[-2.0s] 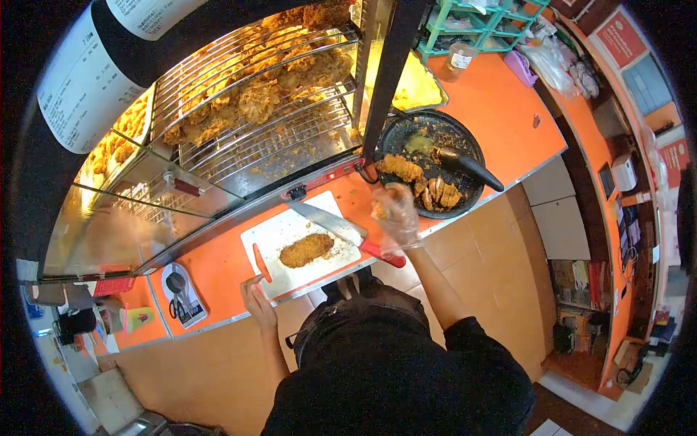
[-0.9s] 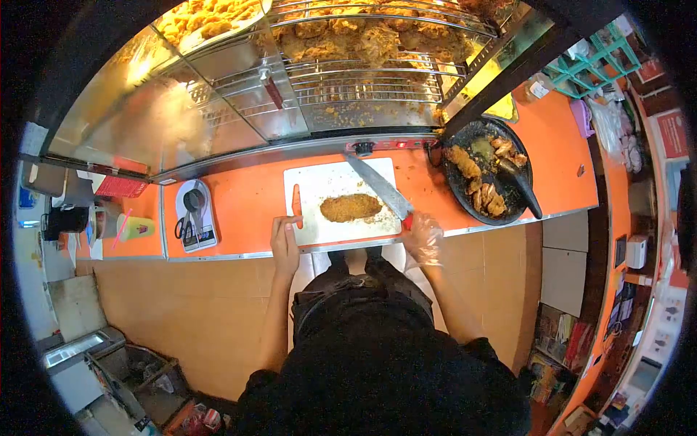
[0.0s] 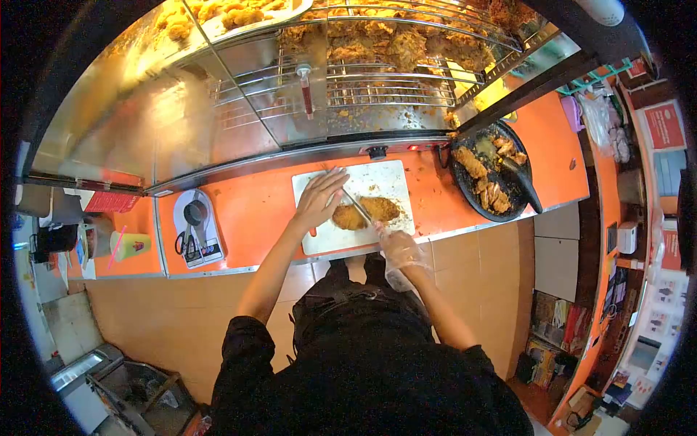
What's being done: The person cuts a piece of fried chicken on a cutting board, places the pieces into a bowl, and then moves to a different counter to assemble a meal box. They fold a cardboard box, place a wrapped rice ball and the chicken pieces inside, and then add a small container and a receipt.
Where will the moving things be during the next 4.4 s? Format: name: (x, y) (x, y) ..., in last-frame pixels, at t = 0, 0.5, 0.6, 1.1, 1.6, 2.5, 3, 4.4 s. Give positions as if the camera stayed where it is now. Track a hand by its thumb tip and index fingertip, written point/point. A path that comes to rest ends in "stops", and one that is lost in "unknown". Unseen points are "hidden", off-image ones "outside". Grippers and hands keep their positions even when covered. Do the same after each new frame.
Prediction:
red-handled knife: (360, 208) (348, 218) (341, 224) (373, 208) (385, 210) (418, 183) (376, 178) (397, 187)
sliding glass door: (245, 98) (245, 98) (245, 98) (245, 98) (245, 98) (280, 108) (384, 80) (273, 97)
left hand: (338, 192)/(347, 177) (323, 203)/(332, 180) (320, 213)/(329, 191) (351, 191)/(364, 174) (366, 189)/(375, 173) (371, 104)/(361, 98) (484, 110)/(479, 104) (120, 264)/(95, 251)
right hand: (375, 226)/(387, 242) (363, 258)/(377, 239) (364, 269)/(360, 243) (386, 235)/(396, 252) (396, 228)/(407, 245) (425, 200)/(441, 204) (424, 190)/(425, 183) (311, 200)/(313, 194)

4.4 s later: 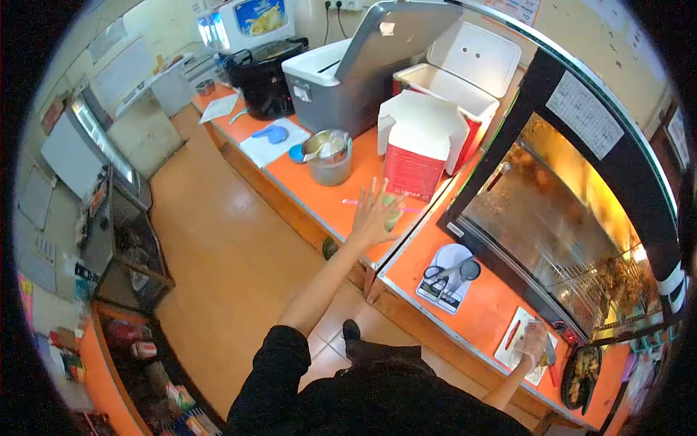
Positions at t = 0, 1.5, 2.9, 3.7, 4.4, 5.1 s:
pink straw: (381, 206) (399, 199) (385, 194) (385, 194) (356, 189) (361, 192)
clear straw wrapper: hidden hidden hidden (386, 198) (363, 197) (365, 202)
left hand: (399, 227)/(406, 192) (394, 217)/(404, 192) (530, 309)/(527, 313) (347, 312)/(353, 314) (329, 154)/(342, 160) (339, 148)/(347, 164)
right hand: (529, 328)/(532, 326) (481, 310)/(487, 310) (500, 345)/(521, 332) (415, 337)/(405, 348) (356, 200)/(363, 193) (361, 215)/(366, 221)

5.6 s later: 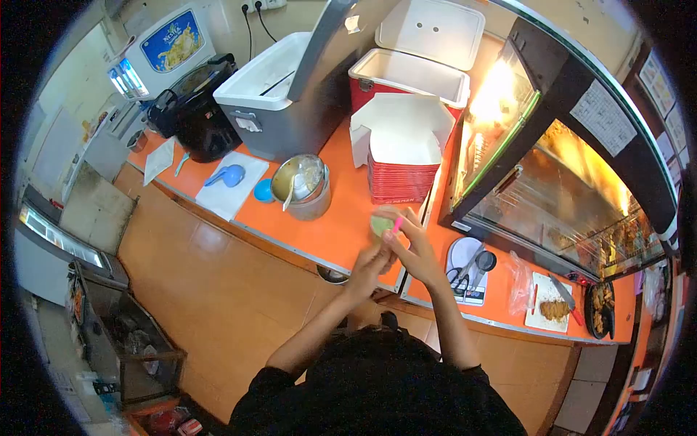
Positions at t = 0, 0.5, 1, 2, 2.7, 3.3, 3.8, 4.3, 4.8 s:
pink straw: (395, 228) (409, 227) (334, 245) (419, 202) (417, 205) (426, 188) (420, 191) (412, 194) (414, 191)
clear straw wrapper: (392, 234) (356, 229) (326, 223) (318, 266) (315, 263) (320, 284) (311, 284) stops
left hand: (386, 241)/(395, 255) (358, 266)/(361, 273) (298, 214)/(316, 215) (321, 255)/(324, 253) (312, 258)/(322, 260) (309, 265)/(320, 266) (300, 271)/(311, 273) stops
right hand: (386, 230)/(382, 218) (435, 170)/(414, 207) (337, 258)/(334, 252) (404, 174)/(409, 198) (407, 178)/(409, 200) (398, 176)/(404, 197) (393, 183)/(401, 201) (388, 186)/(396, 203) (387, 183)/(395, 201)

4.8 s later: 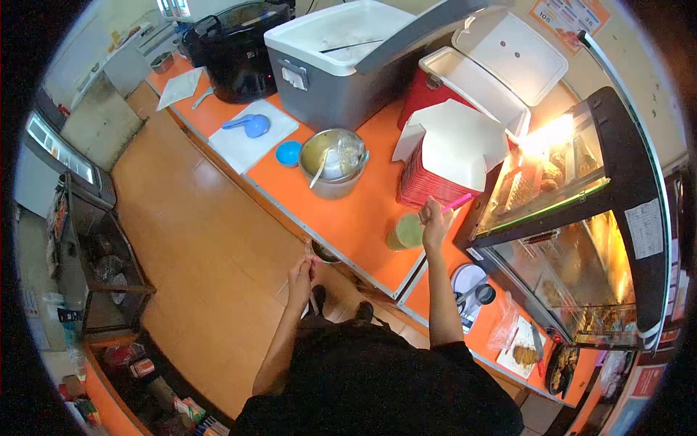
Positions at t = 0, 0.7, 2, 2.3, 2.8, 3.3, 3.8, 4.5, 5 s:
pink straw: (448, 208) (448, 210) (453, 209) (446, 208) (473, 215) (447, 212) (437, 220) (455, 228) (444, 211)
clear straw wrapper: (310, 267) (312, 276) (327, 253) (322, 254) (316, 256) (316, 255) (378, 243) (368, 239) (321, 247)
left hand: (307, 258)/(319, 262) (309, 261)/(321, 265) (337, 258)/(339, 258) (331, 258)/(333, 257) (325, 259)/(328, 260) (325, 260)/(327, 260) (388, 241)/(388, 238) (380, 254)/(384, 277) (329, 254)/(340, 270)
right hand: (430, 196)/(432, 217) (432, 198)/(434, 218) (453, 197)/(434, 217) (437, 197)/(429, 221) (437, 196)/(440, 216) (427, 203)/(430, 221) (426, 206)/(412, 219) (443, 212)/(436, 235) (438, 198)/(426, 216)

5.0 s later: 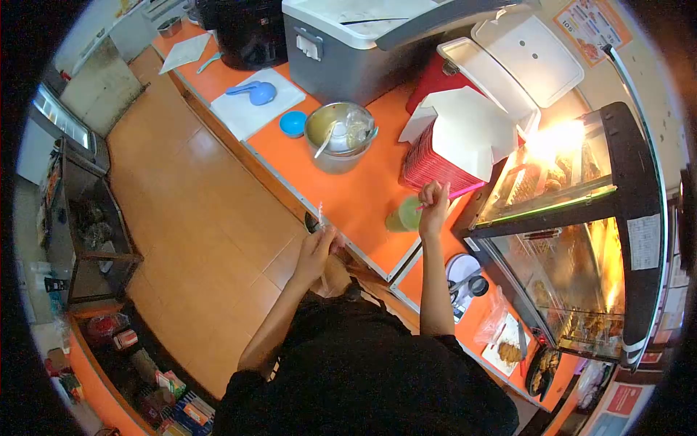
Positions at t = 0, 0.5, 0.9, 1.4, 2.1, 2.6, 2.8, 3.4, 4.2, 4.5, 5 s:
plastic cup of green drink: (406, 215) (406, 215) (406, 215) (406, 215) (406, 215) (406, 215) (411, 212) (454, 246) (489, 423) (491, 429) outside
pink straw: (450, 196) (452, 195) (447, 197) (462, 193) (468, 228) (443, 217) (435, 216) (497, 262) outside outside outside
clear straw wrapper: (321, 220) (312, 224) (307, 222) (321, 228) (330, 231) (323, 240) (323, 244) (346, 248) (425, 291) (416, 303) hidden
left hand: (330, 227)/(339, 246) (321, 226)/(332, 245) (316, 228)/(328, 246) (331, 235)/(334, 247) (338, 240)/(342, 251) (330, 249)/(334, 260) (329, 251)/(334, 261) (352, 253)/(352, 263) (437, 282)/(439, 285) (419, 305)/(420, 310) (414, 332)/(414, 336)
right hand: (445, 182)/(431, 199) (440, 179)/(433, 202) (427, 178)/(427, 198) (461, 185)/(454, 197) (463, 225)/(452, 226) (416, 227)/(452, 197) (396, 228)/(436, 193) (460, 265)/(496, 242) outside outside outside

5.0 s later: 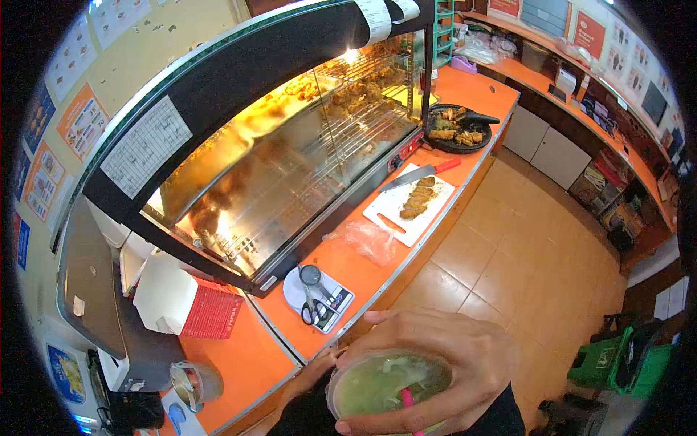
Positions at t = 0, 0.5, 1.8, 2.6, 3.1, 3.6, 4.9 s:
plastic cup of green drink: (389, 390) (434, 370) (463, 328) (222, 384) (238, 359) (233, 383) hidden
pink straw: (411, 409) (467, 383) (504, 331) (212, 384) (231, 356) hidden hidden
left hand: (336, 362)/(346, 358) (340, 354)/(349, 349) (345, 369)/(346, 372) (355, 433)/(359, 428) (414, 434)/(415, 429) outside outside
right hand: (394, 434)/(355, 425) (446, 417)/(418, 405) (496, 361)/(455, 359) (236, 416)/(198, 409) (236, 371)/(219, 355) (227, 407)/(216, 392) outside

